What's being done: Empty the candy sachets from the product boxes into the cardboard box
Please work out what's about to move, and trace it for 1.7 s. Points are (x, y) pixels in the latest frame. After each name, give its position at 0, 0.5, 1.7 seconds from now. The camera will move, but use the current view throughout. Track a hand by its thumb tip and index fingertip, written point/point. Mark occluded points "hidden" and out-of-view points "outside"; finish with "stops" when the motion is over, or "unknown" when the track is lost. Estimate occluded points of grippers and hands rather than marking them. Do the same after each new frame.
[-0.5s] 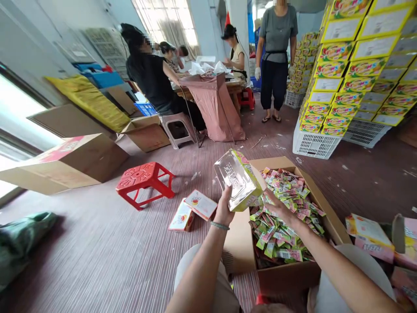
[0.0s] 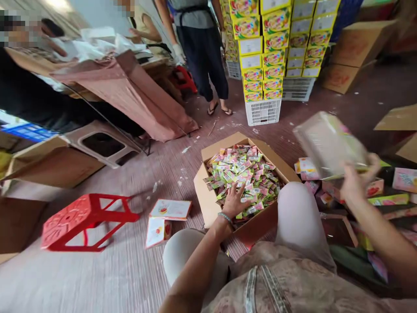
green and pink candy box with clear tray: (330, 146) outside hidden
left hand: (256, 200)/(247, 183) (242, 205)/(239, 193) (174, 199)/(155, 215)
right hand: (346, 161)/(372, 151) outside (251, 203)/(258, 202)

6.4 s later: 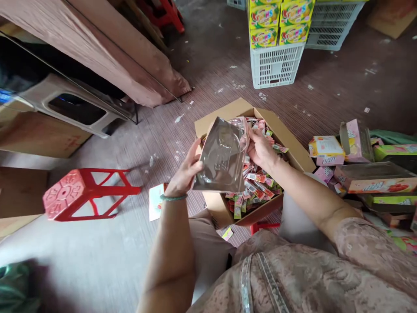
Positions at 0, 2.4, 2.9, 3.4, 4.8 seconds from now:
white and orange candy box: (222, 156) (238, 167) hidden hidden hidden
white and orange candy box: (157, 202) (157, 202) (157, 202) (157, 202) (166, 191)
left hand: (197, 148)/(203, 140) (232, 171)/(219, 148) (250, 184)/(244, 160) (190, 189)/(192, 173) (168, 189)/(163, 191)
right hand: (246, 125)/(247, 132) (250, 196)/(259, 163) unknown

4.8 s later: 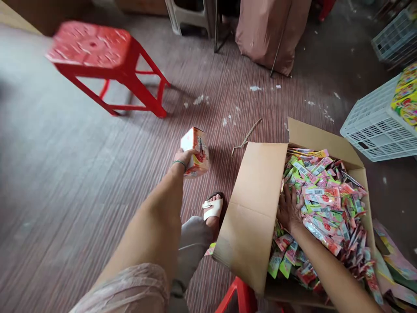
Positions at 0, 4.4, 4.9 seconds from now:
white and orange candy box: (195, 151) (390, 235) outside
left hand: (203, 154)/(192, 149) (366, 221)/(341, 189) (392, 268)/(357, 220)
right hand: (277, 203)/(278, 190) (378, 225)/(360, 217) unknown

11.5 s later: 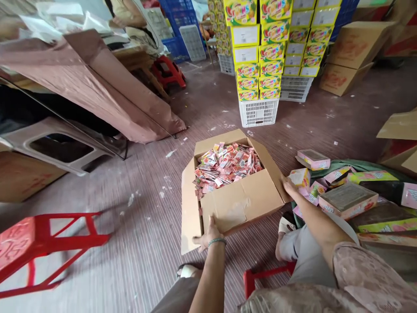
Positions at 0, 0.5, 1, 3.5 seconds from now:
large open cardboard box: (231, 185) (226, 187) (221, 188) (218, 201)
right hand: (280, 173)/(283, 177) (265, 176)/(267, 184) (262, 158)/(263, 159) (234, 195)/(245, 181)

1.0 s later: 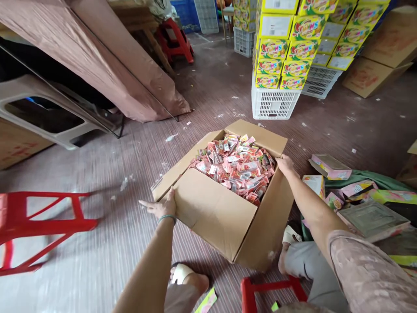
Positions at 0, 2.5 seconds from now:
large open cardboard box: (228, 187) (228, 209)
right hand: (276, 159)/(277, 159) (248, 204)/(261, 187)

